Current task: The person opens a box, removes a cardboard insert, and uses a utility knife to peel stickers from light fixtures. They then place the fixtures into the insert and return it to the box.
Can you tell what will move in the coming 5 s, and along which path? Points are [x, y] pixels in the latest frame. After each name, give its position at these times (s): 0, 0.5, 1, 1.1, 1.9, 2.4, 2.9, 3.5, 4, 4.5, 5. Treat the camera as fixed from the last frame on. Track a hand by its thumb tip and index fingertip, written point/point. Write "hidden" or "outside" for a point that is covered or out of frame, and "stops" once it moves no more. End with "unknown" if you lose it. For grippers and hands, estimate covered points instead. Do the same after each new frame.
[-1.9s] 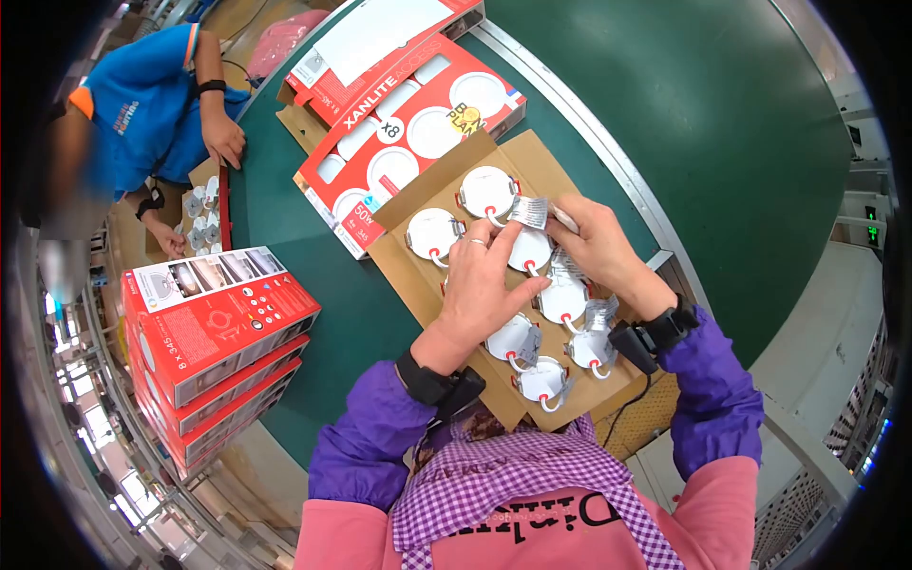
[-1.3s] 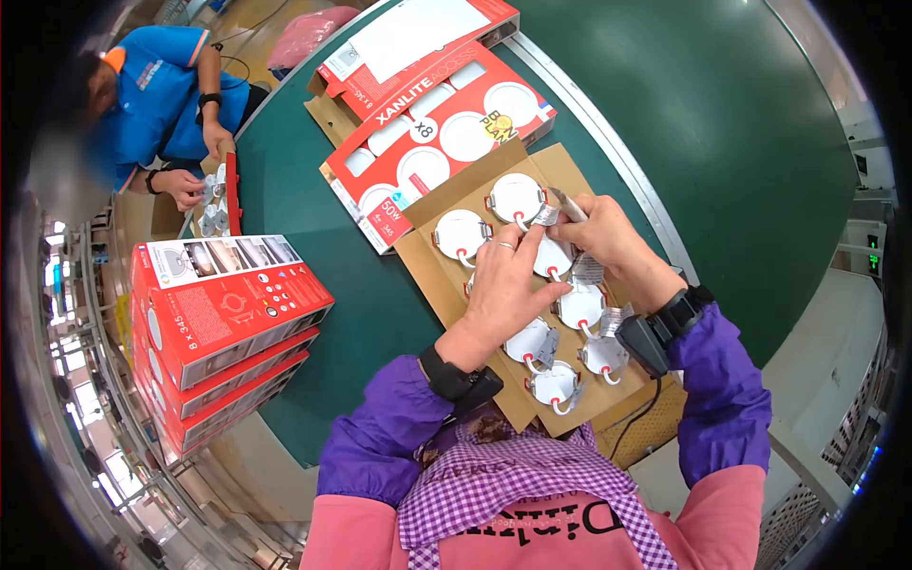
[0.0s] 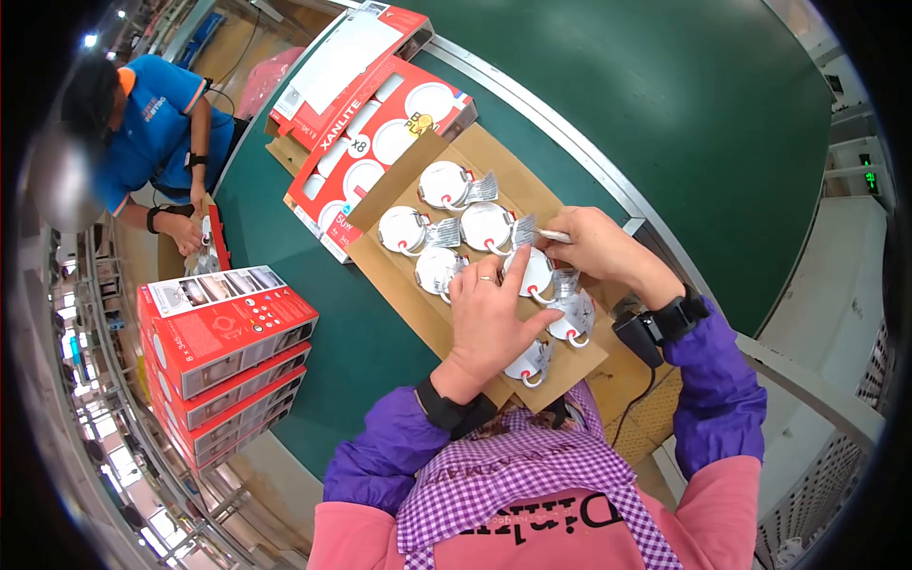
utility knife: [553, 235] [543, 238] [580, 216] [573, 232] [545, 227] [612, 291] [610, 287] [584, 286] [611, 283] [598, 289] [586, 296]
left hand: [553, 315]/[522, 249] [556, 303]/[523, 245] [551, 305]/[511, 253] [548, 303]/[512, 256] [546, 303]/[511, 259] [556, 334]/[539, 297] [581, 350]/[563, 304] [590, 342]/[565, 297] [589, 344]/[569, 294] [571, 344]/[554, 295] [573, 347]/[554, 299]
right hand: [549, 249]/[544, 243] [548, 250]/[545, 237] [564, 228]/[564, 226] [559, 241]/[559, 240] [528, 253]/[533, 243] [599, 302]/[600, 297] [595, 299]/[584, 289] [595, 298]/[586, 287] [601, 297]/[598, 282] [578, 313]/[578, 303] [581, 303]/[582, 291]

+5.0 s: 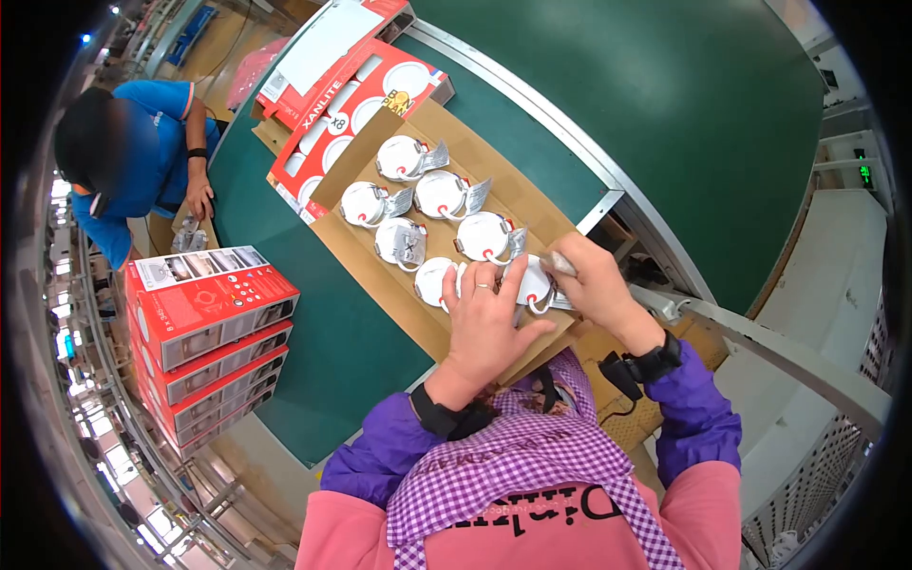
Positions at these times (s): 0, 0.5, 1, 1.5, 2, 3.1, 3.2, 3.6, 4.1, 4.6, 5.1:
utility knife: [559, 264] [547, 253] [547, 243] [562, 227] [565, 241] [505, 300] [498, 299] [498, 293] [496, 295] [535, 332] [500, 303]
left hand: [546, 317]/[524, 265] [475, 351]/[454, 316] [477, 353]/[451, 320] [480, 353]/[456, 316] [483, 351]/[460, 314] [482, 348]/[460, 314] [483, 350]/[460, 314] [481, 349]/[459, 313] [481, 348]/[460, 312] [489, 357]/[460, 316] [504, 358]/[477, 306]
right hand: [554, 271]/[554, 259] [530, 267]/[534, 255] [524, 263]/[537, 256] [534, 243]/[539, 248] [542, 250]/[542, 250] [489, 312]/[499, 309] [484, 317]/[495, 313] [478, 311]/[489, 306] [481, 311]/[490, 310] [523, 337]/[531, 333] [508, 328]/[498, 310]

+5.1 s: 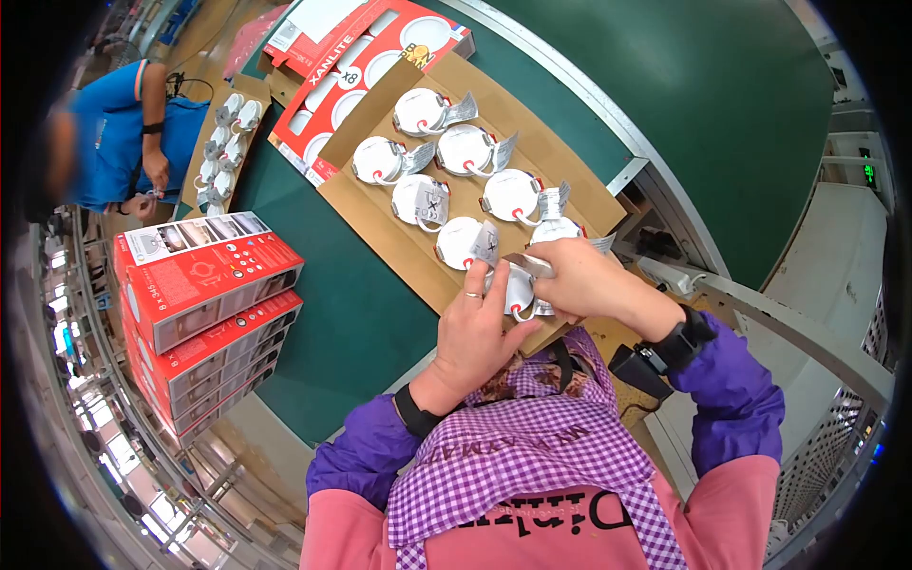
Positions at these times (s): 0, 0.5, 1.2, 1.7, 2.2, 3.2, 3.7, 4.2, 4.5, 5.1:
red and brown cardboard insert with round lights: [467, 199] [466, 199] [454, 198] [457, 194] [459, 194] [455, 197] [451, 196] stops
utility knife: [532, 265] [571, 261] [507, 207] [507, 220] [487, 219] [493, 206] [474, 201] [478, 202] [479, 197] [579, 150]
left hand: [532, 325]/[504, 268] [526, 324]/[504, 269] [478, 288]/[450, 239] [485, 280]/[450, 217] [484, 284]/[448, 220] [487, 286]/[436, 232] [488, 282]/[439, 232] [489, 282]/[439, 231] [489, 282]/[439, 231] [446, 266]/[414, 230]
right hand: [541, 292]/[527, 274] [562, 287]/[550, 270] [485, 223]/[486, 217] [504, 232]/[490, 210] [497, 230]/[486, 218] [476, 227]/[480, 227] [458, 225]/[466, 226] [464, 224]/[470, 225] [457, 215]/[465, 219] [549, 159]/[551, 166]

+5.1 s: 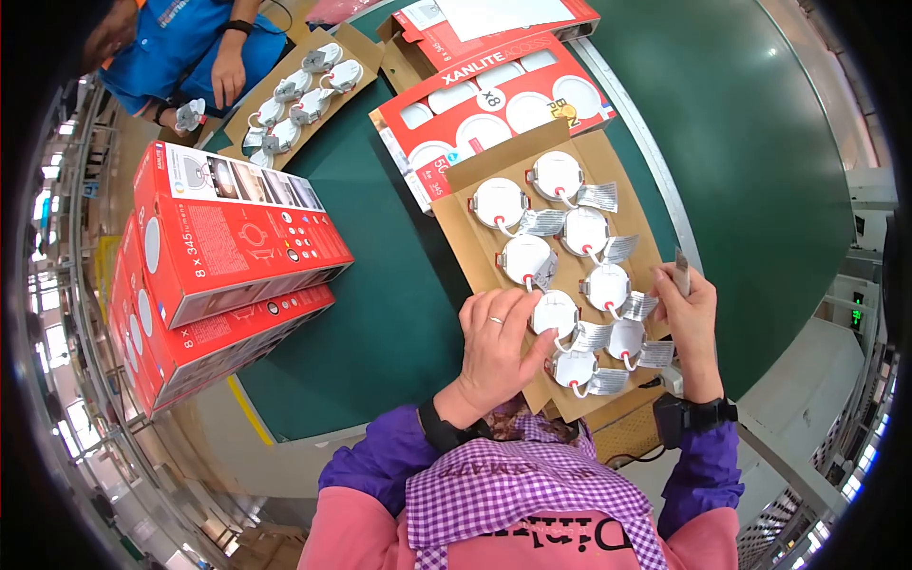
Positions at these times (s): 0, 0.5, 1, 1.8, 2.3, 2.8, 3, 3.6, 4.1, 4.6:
red and brown cardboard insert with round lights: [564, 271] [566, 272] [563, 270] [544, 294] [526, 292] [520, 306] [500, 337] [526, 514] [568, 324] [544, 310]
utility knife: [681, 274] [673, 271] [699, 271] [663, 307] [649, 320] [636, 326] [632, 329] [617, 336] [662, 339] [648, 321]
left hand: [547, 334]/[535, 293] [538, 308]/[529, 271] [540, 311]/[535, 271] [495, 292]/[453, 259] [645, 282]/[617, 274] [609, 286]/[591, 277] [574, 315]/[542, 314] [517, 565]/outside [473, 402]/[463, 429] [455, 389]/[457, 415]
right hand: [657, 272]/[653, 276] [651, 270]/[646, 275] [683, 267]/[676, 268] [650, 306]/[626, 300] [636, 325]/[618, 313] [617, 333]/[605, 318] [611, 334]/[601, 318] [604, 338]/[601, 315] [649, 346]/[624, 309] [631, 329]/[606, 297]

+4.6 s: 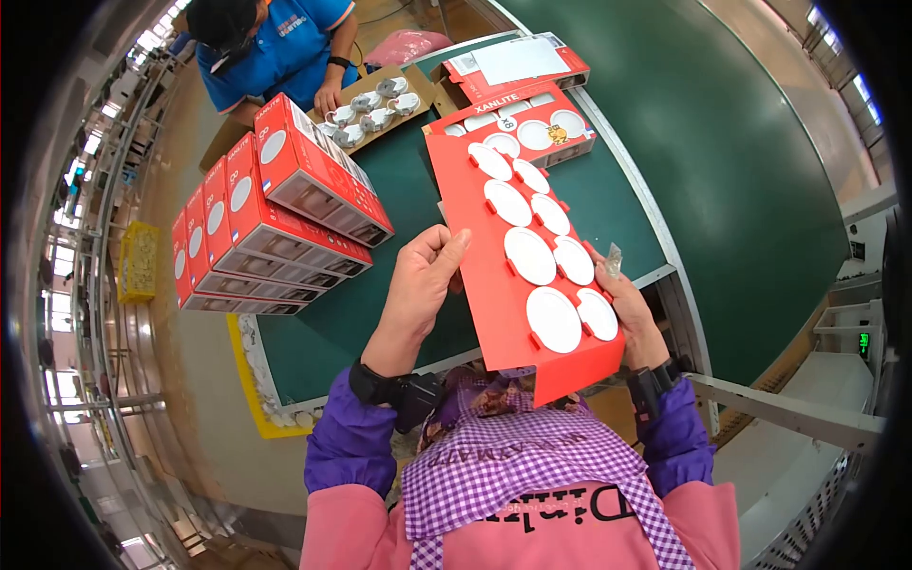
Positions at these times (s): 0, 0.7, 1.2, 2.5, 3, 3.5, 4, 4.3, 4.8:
utility knife: [614, 261] [591, 264] [551, 275] [594, 267] [552, 357] [551, 395] [557, 397] [560, 396] [564, 394]
round white light fixture: [573, 261] [573, 261] [557, 264] [602, 237] [520, 346] [523, 396] [517, 399] [530, 404] [521, 412]
left hand: [463, 229]/[462, 256] [465, 291]/[466, 283] [466, 293]/[466, 289] [461, 287]/[459, 279] [512, 333]/[520, 317] [514, 366]/[521, 362] [518, 421]/[529, 384] [521, 405]/[524, 391] [525, 383]/[523, 383]
right hand: [598, 261]/[582, 248] [578, 262]/[579, 238] [546, 285]/[544, 248] [581, 261]/[590, 209] [528, 357]/[533, 323] [534, 419]/[528, 387] [533, 422]/[537, 394] [534, 423]/[535, 390] [544, 404]/[539, 389]

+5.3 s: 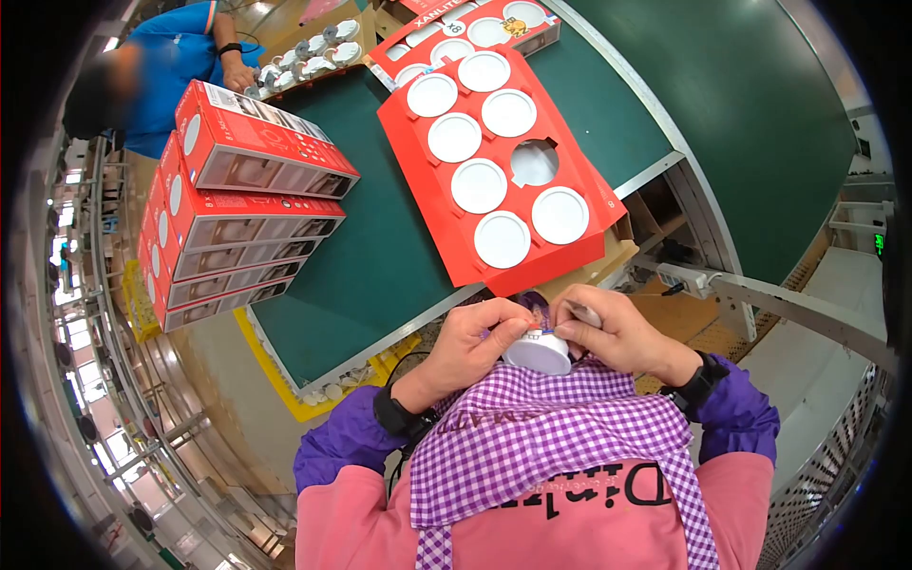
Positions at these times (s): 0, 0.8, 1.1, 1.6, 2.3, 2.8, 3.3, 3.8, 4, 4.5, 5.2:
red and brown cardboard insert with round lights: [497, 152] [497, 152] [497, 152] [497, 152] [497, 152] [497, 152] [497, 152] [497, 152] [502, 149] [515, 147] [517, 148]
utility knife: [583, 313] [562, 294] [583, 320] [575, 308] [577, 279] [575, 295] [575, 253] [561, 175] [544, 163] [542, 163] hidden
round white light fixture: [537, 352] [537, 348] [540, 350] [540, 358] [535, 340] [559, 275] [558, 234] [542, 163] [529, 148] [527, 152] [526, 164]
left hand: [524, 324]/[528, 324] [523, 342]/[524, 330] [526, 342]/[527, 329] [520, 352]/[523, 341] [513, 353]/[535, 315] [538, 281]/[529, 253] [543, 234]/[534, 224] [483, 184]/[467, 167] [444, 210]/[408, 196] [446, 210]/[448, 207] [441, 207]/[449, 200]
right hand: [558, 331]/[562, 328] [542, 314]/[535, 321] [547, 332]/[542, 319] [544, 325]/[542, 329] [546, 290]/[538, 285] [566, 309]/[565, 227] [565, 276]/[562, 200] [559, 195]/[538, 126] [556, 172]/[519, 117] [553, 166]/[513, 115] [557, 175]/[500, 146]

